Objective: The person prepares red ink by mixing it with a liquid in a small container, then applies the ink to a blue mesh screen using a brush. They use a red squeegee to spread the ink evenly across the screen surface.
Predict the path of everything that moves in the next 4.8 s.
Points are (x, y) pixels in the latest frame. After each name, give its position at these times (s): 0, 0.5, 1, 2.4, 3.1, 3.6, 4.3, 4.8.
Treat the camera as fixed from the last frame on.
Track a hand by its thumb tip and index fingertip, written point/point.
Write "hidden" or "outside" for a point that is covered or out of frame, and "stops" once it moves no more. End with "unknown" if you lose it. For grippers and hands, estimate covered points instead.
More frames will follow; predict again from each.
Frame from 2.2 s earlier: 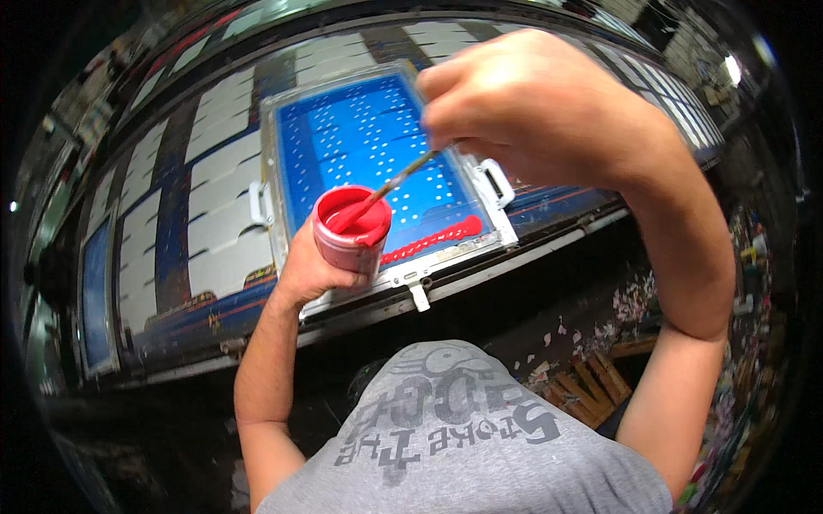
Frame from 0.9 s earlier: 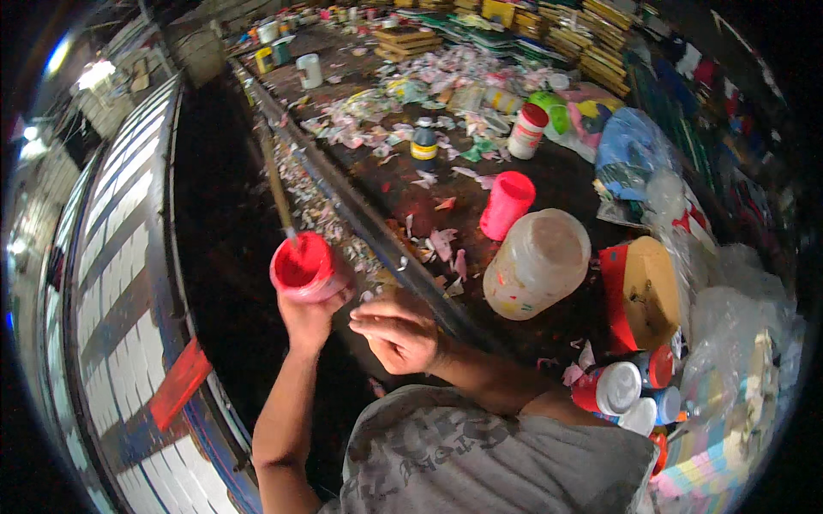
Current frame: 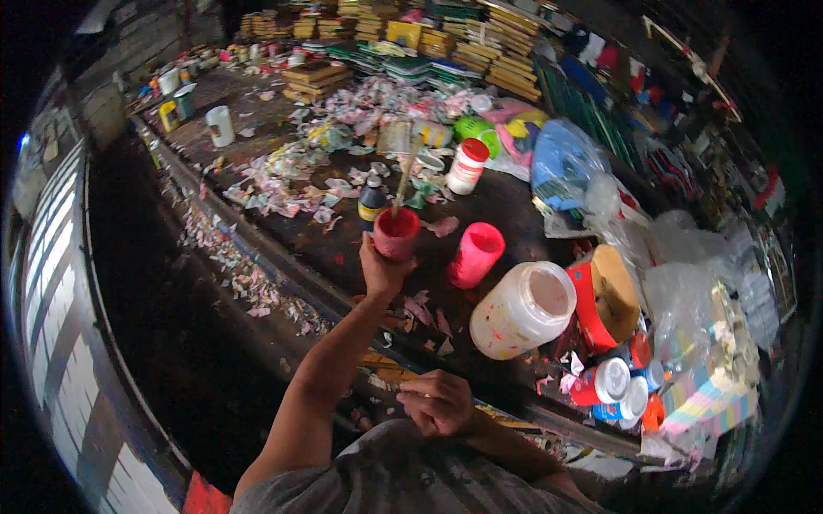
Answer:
wooden ink stirring stick: (405, 176) (403, 203) (403, 203) hidden hidden hidden hidden hidden
red squeegee: (206, 497) (206, 497) (206, 497) hidden hidden outside outside outside
left hand: (412, 258)/(373, 230) (316, 322)/(323, 322) (307, 471)/(307, 482) outside outside unknown
right hand: (409, 398)/(401, 396) (405, 383)/(401, 384) (253, 471)/(237, 474) unknown

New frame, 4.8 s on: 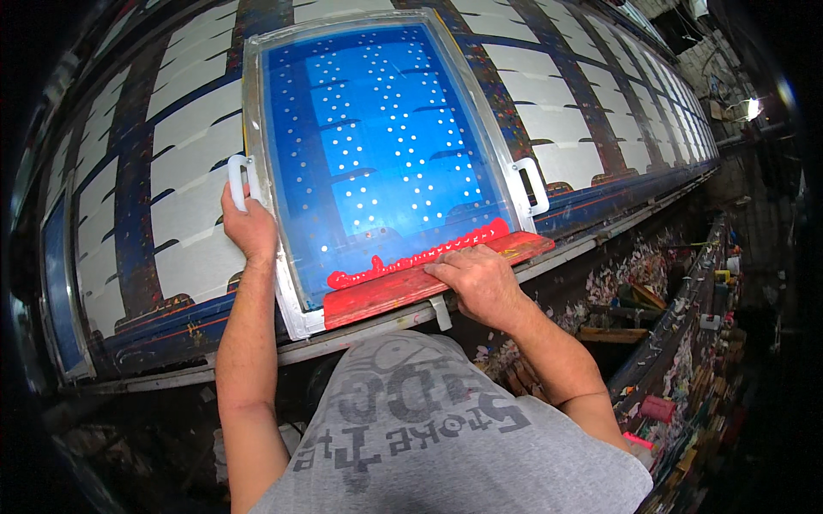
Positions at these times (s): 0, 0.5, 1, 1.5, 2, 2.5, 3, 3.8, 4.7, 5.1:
red squeegee: (437, 279) (428, 267) (394, 146) (357, 54) (352, 34) (369, 87) (424, 249) (466, 271) (435, 276) (469, 251)
blue mesh printing screen with metal frame: (383, 152) (377, 148) (374, 149) (374, 149) (374, 149) (374, 149) (374, 149) (367, 145) (381, 137) (419, 119)
left hand: (245, 201)/(229, 180) (248, 203)/(230, 183) (245, 209)/(229, 189) (243, 217)/(226, 197) (244, 219)/(224, 200) (241, 207)/(226, 191) (244, 190)/(231, 176) (221, 195)/(212, 196) (221, 202)/(220, 210) (233, 170)/(232, 176)
right hand: (457, 283)/(433, 267) (444, 279)/(427, 261) (397, 159)/(387, 149) (362, 58)/(351, 52) (362, 36)/(350, 31) (379, 92)/(365, 86) (436, 242)/(416, 234) (452, 278)/(449, 252) (524, 190)/(531, 162) (546, 168)/(553, 146)

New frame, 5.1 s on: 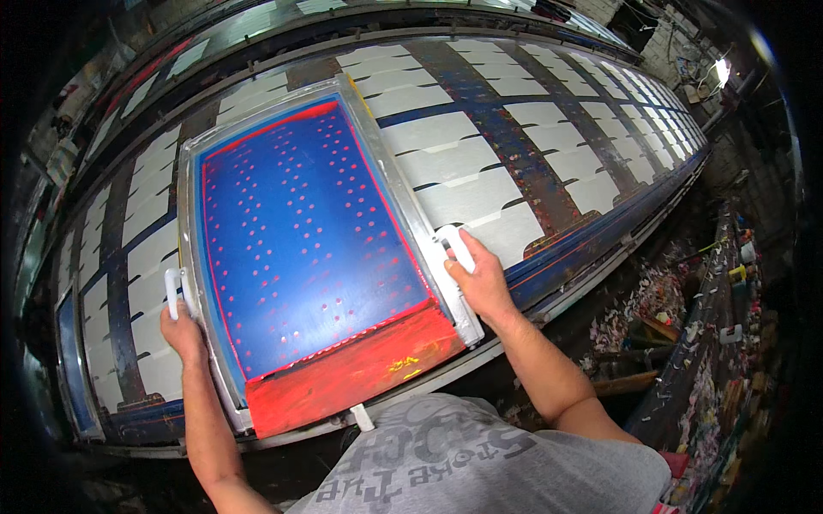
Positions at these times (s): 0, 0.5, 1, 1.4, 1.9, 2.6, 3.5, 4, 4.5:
red squeegee: (356, 370) (473, 316) (501, 307) (501, 308) (504, 306) (506, 289) (513, 305) (511, 310) (531, 304)
blue mesh printing screen with metal frame: (306, 242) (412, 202) (433, 199) (435, 202) (448, 203) stops
left hand: (179, 300)/(182, 304) (290, 256)/(285, 256) (332, 255)/(326, 258) (333, 254)/(327, 259) (337, 257)/(325, 258) (355, 250)/(332, 242) (353, 249)/(332, 241) (355, 249)/(322, 243) (477, 333)/(478, 335)
right hand: (443, 263)/(458, 230) (546, 220)/(548, 201) (564, 214)/(560, 201) (566, 219)/(562, 206) (546, 320)/(532, 305) (525, 286)/(504, 280) (538, 313)/(513, 304) (545, 312)/(520, 308) (620, 423)/(597, 452)

